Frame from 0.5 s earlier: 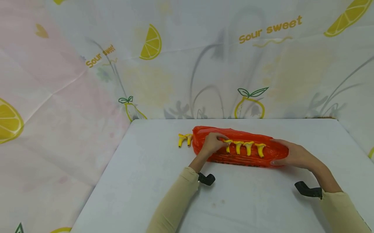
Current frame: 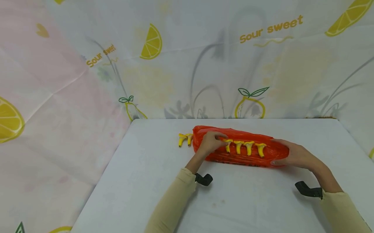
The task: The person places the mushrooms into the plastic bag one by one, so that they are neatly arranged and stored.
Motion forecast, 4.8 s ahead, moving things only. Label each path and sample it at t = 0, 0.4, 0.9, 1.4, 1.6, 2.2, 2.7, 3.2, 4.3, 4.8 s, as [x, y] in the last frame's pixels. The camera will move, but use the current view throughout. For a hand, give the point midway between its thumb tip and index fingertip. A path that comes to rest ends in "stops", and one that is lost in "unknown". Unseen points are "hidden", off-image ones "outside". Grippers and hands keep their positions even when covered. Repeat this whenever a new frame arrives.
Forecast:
left hand: [225, 141] [219, 140] [212, 141] [204, 138] [199, 137] [187, 138] [183, 138] [181, 137] [179, 137] [179, 134]

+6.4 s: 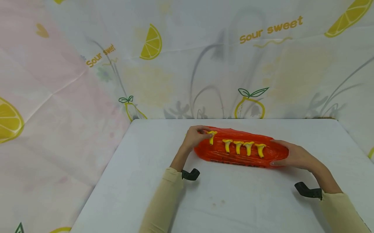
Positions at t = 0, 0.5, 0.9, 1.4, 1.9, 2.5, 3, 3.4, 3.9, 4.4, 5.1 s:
yellow mushroom: [212, 137] [216, 140] stops
left hand: [209, 134] [215, 137] [216, 139] [216, 139] [209, 138] [199, 138] [189, 136] [187, 135] [186, 135] [185, 136] [180, 132]

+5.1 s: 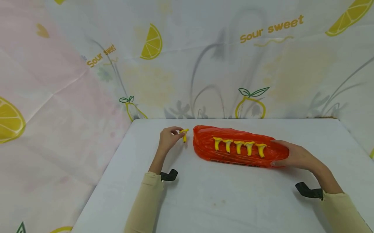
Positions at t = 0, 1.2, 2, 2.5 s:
yellow mushroom: [185, 135] [206, 135] [207, 140] [208, 141]
left hand: [180, 132] [201, 132] [204, 137] [205, 139]

